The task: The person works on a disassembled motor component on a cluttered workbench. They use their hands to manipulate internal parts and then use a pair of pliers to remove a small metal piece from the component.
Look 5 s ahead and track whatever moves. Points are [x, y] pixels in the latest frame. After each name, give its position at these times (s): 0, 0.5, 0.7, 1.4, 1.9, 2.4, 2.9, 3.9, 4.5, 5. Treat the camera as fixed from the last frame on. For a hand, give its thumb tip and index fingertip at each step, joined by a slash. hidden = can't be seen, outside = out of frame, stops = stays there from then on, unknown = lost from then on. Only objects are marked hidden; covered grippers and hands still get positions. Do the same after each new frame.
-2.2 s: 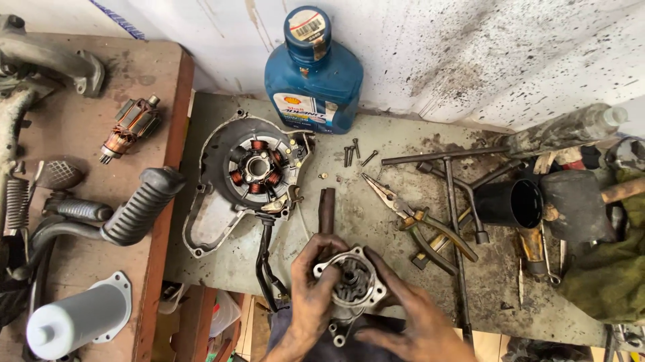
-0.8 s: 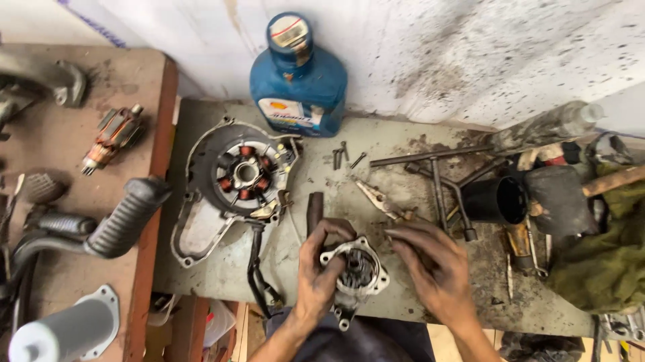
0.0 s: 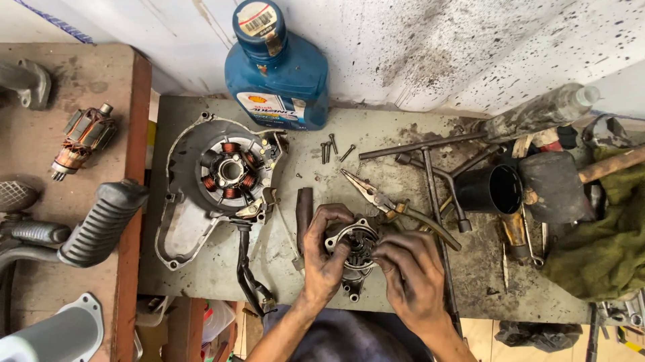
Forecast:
grey metal starter motor end housing: [354, 251] [358, 252] [361, 253] [356, 253] [356, 252] [348, 258] [365, 244] [359, 250] [399, 229] [329, 253]
left hand: [347, 247]/[348, 221] [336, 257]/[350, 222] [336, 259]/[350, 225] [334, 245]/[341, 220] [334, 244]/[337, 215] [324, 258]/[332, 228] [339, 248]/[337, 218] [311, 210]/[351, 192] [324, 236]/[342, 223] [278, 259]/[276, 240]
right hand: [375, 256]/[378, 247] [362, 256]/[362, 244] [360, 255]/[360, 241] [361, 241]/[360, 234] [369, 240]/[366, 223] [388, 248]/[392, 240] [379, 276]/[376, 252] [357, 277]/[355, 264] [418, 247]/[412, 211] [340, 270]/[364, 235]

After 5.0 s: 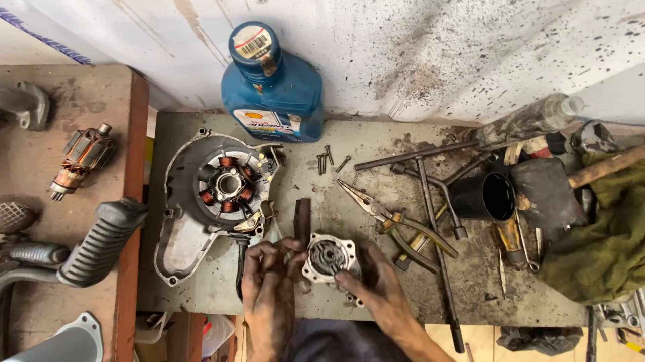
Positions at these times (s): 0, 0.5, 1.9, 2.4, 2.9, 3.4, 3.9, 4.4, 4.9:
grey metal starter motor end housing: [331, 260] [324, 226] stops
small brass bushing: hidden hidden hidden hidden hidden hidden [344, 279] [357, 288] [365, 289]
tiny dark metal clip: hidden hidden hidden hidden [393, 255] [378, 262] [363, 269] [371, 284] [370, 287]
left hand: [281, 269]/[278, 250] [270, 259]/[286, 255] [300, 295]/[327, 247] [345, 293]/[344, 285] [346, 310]/[344, 302] [326, 280]/[327, 270] [345, 286]/[344, 273] [360, 297]/[355, 281] [364, 299]/[358, 288]
right hand: [342, 277]/[364, 241] [331, 237]/[346, 208] [330, 291]/[329, 274] [371, 292]/[370, 282] [370, 319]/[371, 306] [383, 280]/[375, 253] [372, 280]/[365, 258] [381, 280]/[382, 271] [379, 296]/[378, 291]

